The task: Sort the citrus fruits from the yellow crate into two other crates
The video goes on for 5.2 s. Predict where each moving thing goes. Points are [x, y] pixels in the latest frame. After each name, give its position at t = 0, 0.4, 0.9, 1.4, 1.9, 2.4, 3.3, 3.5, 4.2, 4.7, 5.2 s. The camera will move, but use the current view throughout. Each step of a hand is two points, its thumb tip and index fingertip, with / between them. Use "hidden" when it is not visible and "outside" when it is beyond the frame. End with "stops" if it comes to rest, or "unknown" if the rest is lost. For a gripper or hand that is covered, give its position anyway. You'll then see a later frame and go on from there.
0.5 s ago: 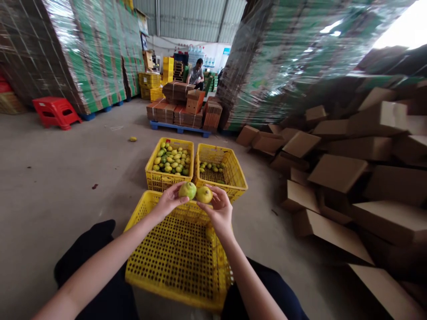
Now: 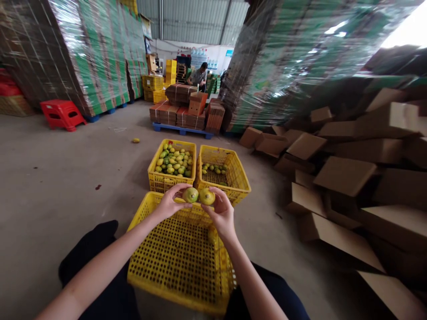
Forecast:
green citrus fruit: [191, 195] [190, 197] [188, 193] [173, 194] [148, 193] [164, 196] [163, 192] [167, 195] [168, 198] [169, 198] [179, 209]
yellow citrus fruit: [207, 196] [207, 195] [204, 197] [203, 196] [198, 192] [197, 203] [215, 208] [208, 209] [207, 209] [208, 207] hidden
left hand: [193, 206]/[191, 188] [190, 198]/[190, 193] [186, 190]/[188, 189] [172, 183]/[181, 187] [146, 182]/[156, 186] [161, 186]/[169, 185] [167, 177]/[170, 185] [169, 178]/[173, 187] [170, 184]/[171, 189] [170, 186]/[176, 184] [176, 198]/[190, 195]
right hand: [201, 204]/[210, 191] [203, 203]/[209, 189] [207, 197]/[205, 193] [209, 191]/[203, 191] [202, 188]/[196, 188] [198, 194]/[194, 196] [218, 194]/[212, 198] [213, 195]/[205, 200] [212, 194]/[204, 201] [215, 195]/[209, 197] unknown

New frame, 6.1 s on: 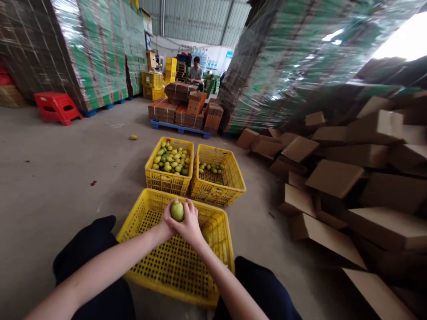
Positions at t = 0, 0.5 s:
left hand: [179, 199]/[182, 203] [172, 190]/[174, 193]
right hand: [166, 218]/[176, 203] [175, 214]/[178, 199]

